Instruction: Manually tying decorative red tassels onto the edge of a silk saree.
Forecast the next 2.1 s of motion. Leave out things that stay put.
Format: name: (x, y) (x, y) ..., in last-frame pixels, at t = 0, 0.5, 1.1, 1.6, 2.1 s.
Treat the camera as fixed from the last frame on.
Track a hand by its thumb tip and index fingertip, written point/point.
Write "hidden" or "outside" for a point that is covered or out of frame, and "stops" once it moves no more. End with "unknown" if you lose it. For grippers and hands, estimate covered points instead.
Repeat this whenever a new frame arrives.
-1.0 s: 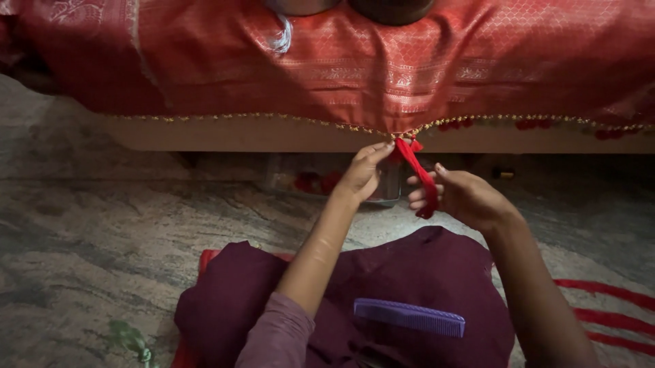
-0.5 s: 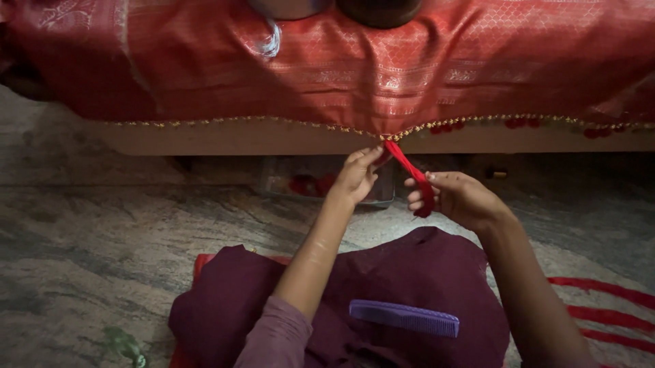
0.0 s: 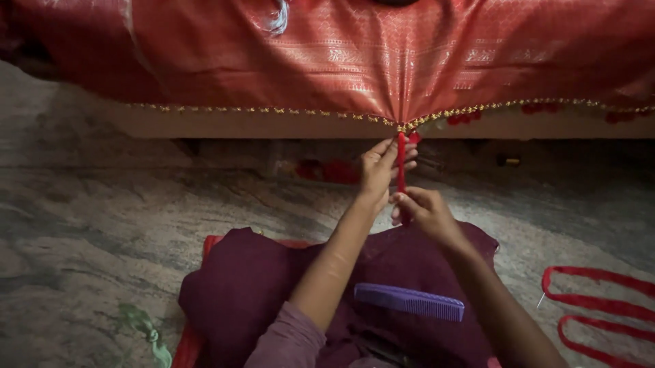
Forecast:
red thread bundle: (402, 177) (393, 160) (389, 171) (381, 175) (383, 169)
left hand: (395, 140)/(406, 139) (387, 144)/(395, 145) (393, 137)/(404, 140) (387, 152)/(392, 153) (384, 158)/(392, 159)
right hand: (399, 195)/(391, 203) (405, 136)/(395, 134) (394, 148)/(385, 146) (405, 147)/(402, 139) (396, 136)/(393, 136)

